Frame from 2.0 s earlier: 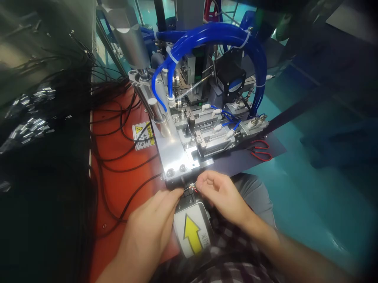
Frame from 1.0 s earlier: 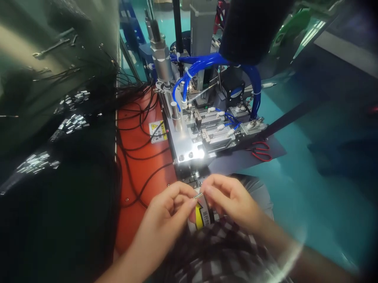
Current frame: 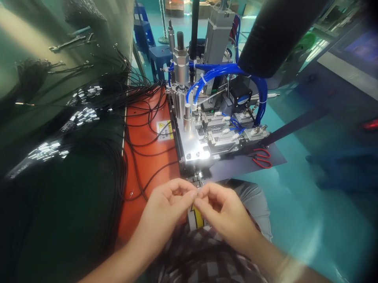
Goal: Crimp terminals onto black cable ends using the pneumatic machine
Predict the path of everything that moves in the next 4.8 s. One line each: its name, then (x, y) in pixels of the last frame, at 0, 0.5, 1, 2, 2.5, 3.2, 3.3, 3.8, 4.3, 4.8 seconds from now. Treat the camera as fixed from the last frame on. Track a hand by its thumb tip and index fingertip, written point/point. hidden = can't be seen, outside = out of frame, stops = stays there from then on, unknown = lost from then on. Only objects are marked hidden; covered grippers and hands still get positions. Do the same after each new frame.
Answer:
black cable with exposed colored wires: (197, 193) (201, 194) (200, 192) (204, 196) (205, 199) (205, 198) (205, 198) (200, 196) (203, 196) (205, 199)
left hand: (200, 191)/(196, 199) (203, 191)/(198, 200) (196, 188)/(193, 200) (204, 193)/(201, 203) (205, 198)/(203, 208) (206, 194)/(200, 206) (206, 195)/(200, 206) (201, 191)/(196, 201) (205, 194)/(197, 204) (207, 198)/(199, 208)
right hand: (195, 199)/(200, 205) (203, 193)/(204, 198) (203, 193)/(206, 198) (208, 196)/(209, 201) (207, 200)/(211, 206) (211, 197)/(211, 204) (210, 199)/(211, 206) (203, 200)/(205, 207) (203, 196)/(208, 201) (206, 196)/(210, 201)

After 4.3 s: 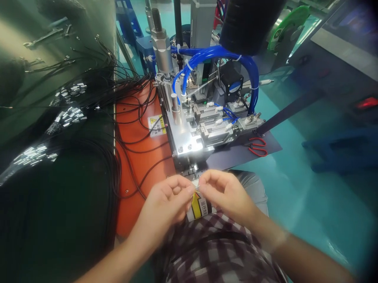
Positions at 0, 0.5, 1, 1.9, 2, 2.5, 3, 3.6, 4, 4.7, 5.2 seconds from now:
left hand: (198, 186)/(192, 197) (200, 190)/(194, 200) (197, 186)/(192, 194) (192, 184)/(192, 191) (192, 184)/(191, 191) (193, 184)/(192, 190) (192, 183)/(190, 191) (195, 185)/(192, 195) (191, 184)/(189, 192) (197, 188)/(193, 197) (195, 186)/(191, 196)

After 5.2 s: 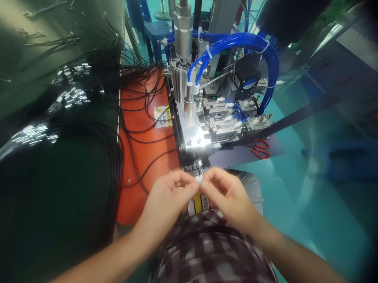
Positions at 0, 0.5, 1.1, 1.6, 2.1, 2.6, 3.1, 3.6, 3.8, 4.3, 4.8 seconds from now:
black cable with exposed colored wires: (200, 184) (201, 184) (201, 183) (201, 185) (205, 171) (203, 163) stops
left hand: (200, 181)/(195, 191) (200, 181)/(195, 192) (201, 182)/(198, 191) (204, 185)/(198, 195) (197, 174)/(199, 174) (188, 170)/(197, 164) (186, 171)/(197, 163) stops
right hand: (200, 183)/(206, 190) (203, 183)/(205, 192) (204, 179)/(208, 191) (205, 184)/(208, 192) (210, 165)/(216, 173) (206, 158)/(208, 164) stops

